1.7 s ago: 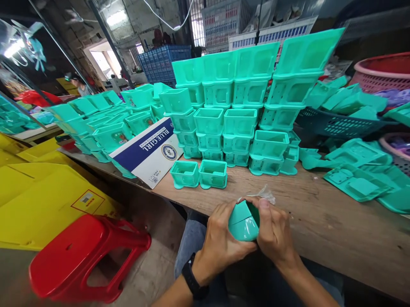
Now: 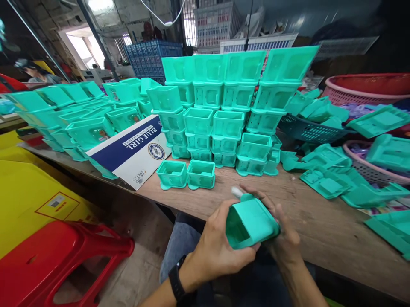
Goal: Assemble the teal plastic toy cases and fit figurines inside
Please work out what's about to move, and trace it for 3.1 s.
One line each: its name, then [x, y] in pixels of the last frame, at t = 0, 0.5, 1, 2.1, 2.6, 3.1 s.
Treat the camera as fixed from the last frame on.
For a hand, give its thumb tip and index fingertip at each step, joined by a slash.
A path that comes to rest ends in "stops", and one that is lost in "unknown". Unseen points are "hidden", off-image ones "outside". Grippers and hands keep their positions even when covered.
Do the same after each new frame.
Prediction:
teal plastic toy case: [251, 223] [238, 224] [250, 224] [223, 178] [219, 174] [219, 174]
left hand: [254, 246]/[244, 205] [255, 239]/[238, 209] [237, 210]/[238, 200] [188, 173]/[191, 171] unknown
right hand: [273, 202]/[245, 194] [260, 202]/[237, 208] [268, 179]/[251, 183] [230, 187]/[220, 181] [275, 170]/[270, 164] [274, 169]/[277, 166]

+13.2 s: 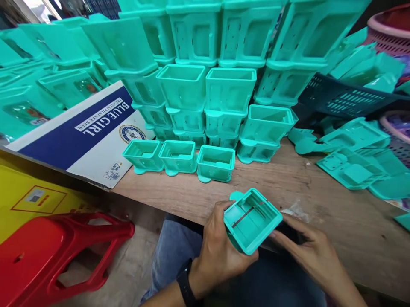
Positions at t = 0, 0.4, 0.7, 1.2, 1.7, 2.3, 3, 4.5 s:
teal plastic toy case: [252, 221] [254, 222] [256, 225] [254, 223] [252, 223] [252, 222] [251, 221] [249, 236]
left hand: [249, 244]/[237, 207] [252, 246]/[238, 208] [251, 260]/[239, 207] [252, 257]/[253, 186] [251, 256]/[247, 189] [255, 257]/[244, 189] [262, 267]/[241, 184] unknown
right hand: [269, 230]/[263, 215] [252, 251]/[270, 207] [252, 247]/[271, 205] [254, 245]/[265, 198] [256, 253]/[268, 195] [256, 256]/[257, 191] [250, 253]/[258, 193] [254, 254]/[261, 212]

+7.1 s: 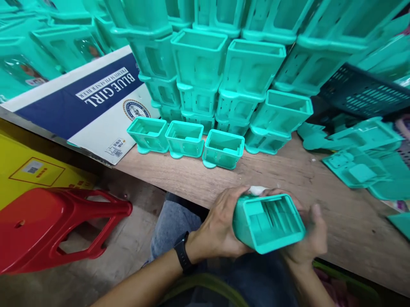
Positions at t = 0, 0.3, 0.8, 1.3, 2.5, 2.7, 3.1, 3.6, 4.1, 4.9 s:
teal plastic toy case: [269, 222] [262, 212] [263, 219] [260, 218] [270, 223] [260, 220] [270, 194] [262, 161] [275, 162] [273, 163]
teal plastic case half shell: [354, 168] [354, 168] [354, 168] [354, 168] [354, 168] [354, 168] [354, 168] [354, 168] [342, 172] [333, 202]
left hand: [262, 246]/[249, 188] [260, 241]/[253, 191] [265, 237]/[265, 196] [258, 239]/[234, 202] [286, 247]/[286, 201] [246, 197]/[250, 187] [260, 193]/[257, 178] [255, 164]/[267, 166] [285, 195]/[301, 195] [292, 212]/[329, 193]
right hand: [310, 201]/[273, 201] [314, 199]/[279, 189] [293, 197]/[259, 185] [335, 201]/[285, 178] [312, 197]/[269, 188] [303, 200]/[283, 182] [295, 189]/[284, 188] [327, 170]/[329, 162] [339, 188]/[345, 175] [353, 201]/[330, 197]

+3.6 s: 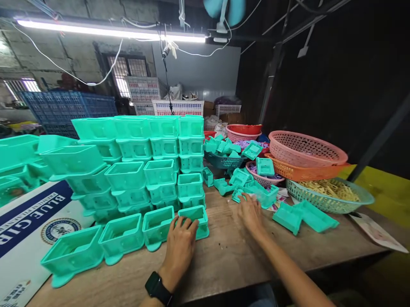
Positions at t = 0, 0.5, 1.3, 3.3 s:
teal plastic case half shell: [242, 196] [244, 203] [238, 229] hidden
left hand: [189, 227]/[199, 224] [208, 243]/[216, 237] [219, 254]/[222, 227] unknown
right hand: [235, 207]/[234, 200] [249, 215]/[247, 204] [241, 223]/[240, 226] unknown

